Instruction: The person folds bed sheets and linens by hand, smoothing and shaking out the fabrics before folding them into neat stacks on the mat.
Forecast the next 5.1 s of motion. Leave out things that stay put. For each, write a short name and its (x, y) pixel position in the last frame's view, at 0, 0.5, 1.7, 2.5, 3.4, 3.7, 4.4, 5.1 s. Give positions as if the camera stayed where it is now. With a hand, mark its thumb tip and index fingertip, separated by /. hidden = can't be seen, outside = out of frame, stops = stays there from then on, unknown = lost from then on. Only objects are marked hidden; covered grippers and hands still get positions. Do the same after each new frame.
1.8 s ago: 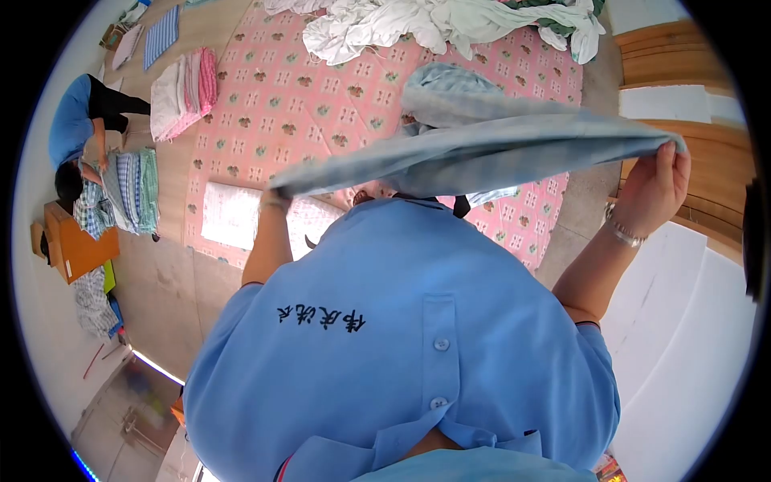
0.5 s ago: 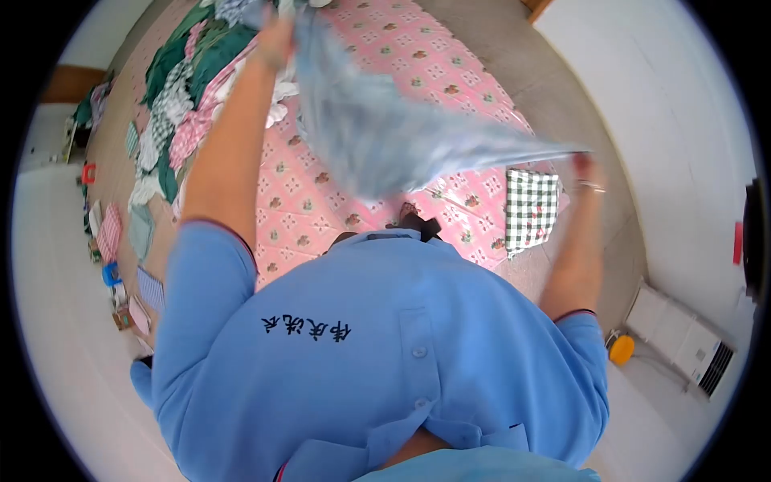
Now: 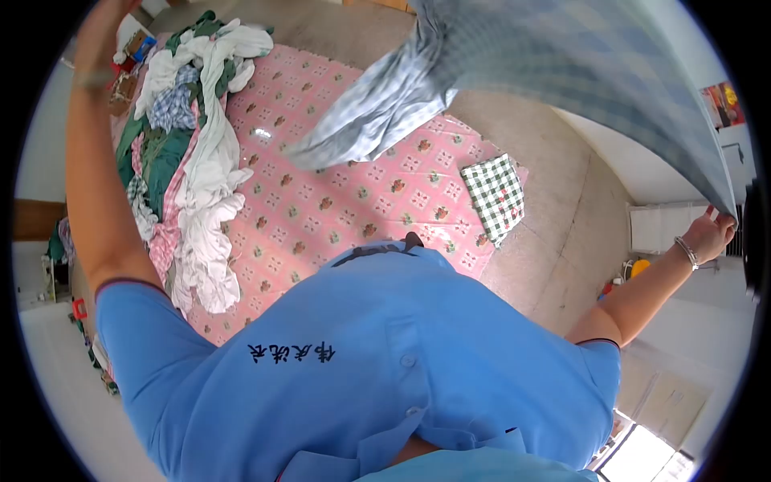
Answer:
light blue checked sheet: (506, 51) (243, 236) (282, 122) (231, 105) (201, 108) (202, 92) (229, 208) (268, 261)
right hand: (730, 218)/(726, 215) (290, 301)/(274, 292) (360, 148)/(363, 141) (386, 107)/(383, 95) outside outside (364, 134)/(364, 136) (420, 158)/(424, 153)

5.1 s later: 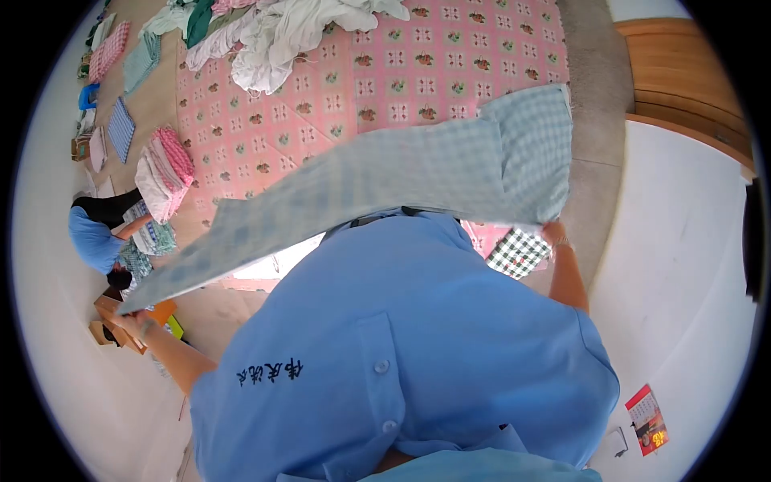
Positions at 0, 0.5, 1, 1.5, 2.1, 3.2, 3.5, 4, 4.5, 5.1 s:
light blue checked sheet: (379, 175) (278, 134) (313, 129) (341, 130) (340, 146) (272, 97) (263, 81) (277, 171) (278, 126) (324, 126)
left hand: (110, 313)/(114, 301) (43, 229)/(44, 221) (97, 291)/(98, 282) (164, 255)/(169, 249) (180, 288)/(187, 288) (100, 203)/(105, 198) (109, 219)/(110, 224) (104, 299)/(110, 290) (89, 221)/(94, 220) (164, 258)/(169, 261)
right hand: (540, 229)/(545, 228) (629, 82)/(630, 78) (550, 192)/(550, 191) (459, 188)/(461, 184) (486, 187)/(492, 188) (421, 3)/(425, 1) (448, 7)/(453, 6) (491, 168)/(486, 169) (430, 31)/(434, 30) (385, 144)/(380, 142)

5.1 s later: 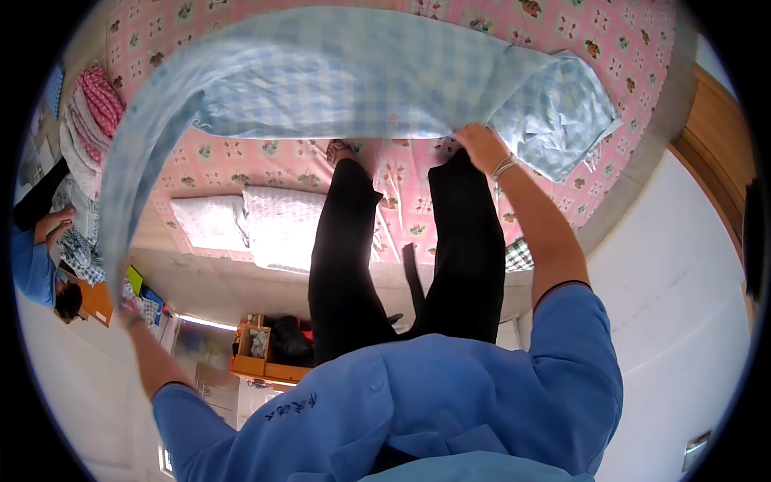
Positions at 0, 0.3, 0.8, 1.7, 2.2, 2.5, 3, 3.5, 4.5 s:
light blue checked sheet: (355, 72) (372, 79) (377, 83) (293, 166) (222, 315) (205, 311) (177, 330) hidden hidden
left hand: (105, 301)/(112, 295) (278, 219)/(271, 207) (339, 238)/(342, 232) (350, 230)/(365, 220) (265, 344)/(288, 329) (261, 335)/(285, 323) (223, 365)/(244, 351) (119, 379)/(123, 346) unknown
right hand: (469, 143)/(460, 136) (437, 140)/(435, 136) (437, 139)/(434, 135) (390, 261)/(392, 245) (320, 366)/(315, 357) (310, 385)/(303, 378) (270, 386)/(280, 375) unknown

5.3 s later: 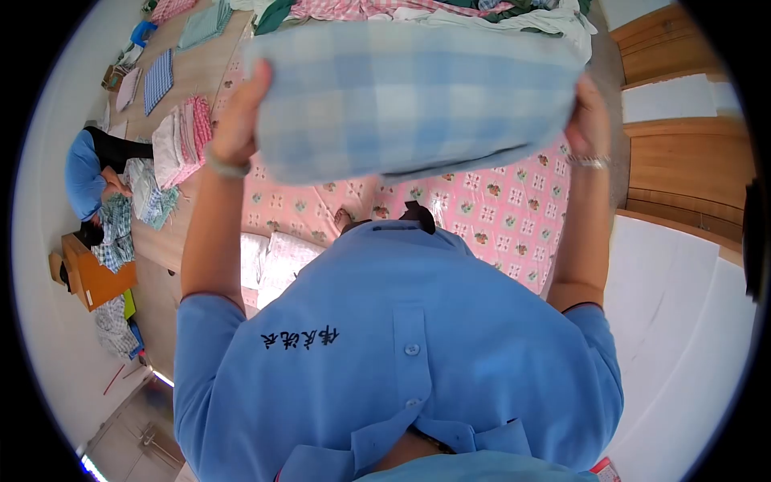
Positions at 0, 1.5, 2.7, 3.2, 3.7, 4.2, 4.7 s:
light blue checked sheet: (410, 102) (419, 88) (369, 128) (287, 181) (307, 222) (198, 184) (120, 161)
left hand: (243, 60)/(279, 64) (242, 56)/(254, 54) (195, 99)/(209, 95) (227, 40)/(244, 42) (271, 229)/(264, 209) (194, 235)/(197, 229) (87, 213)/(85, 206)
right hand: (584, 77)/(570, 67) (589, 82)/(573, 80) (520, 125)/(520, 117) (371, 289)/(331, 276) (367, 130)/(356, 124) (164, 116)/(168, 112) (171, 37)/(168, 36)

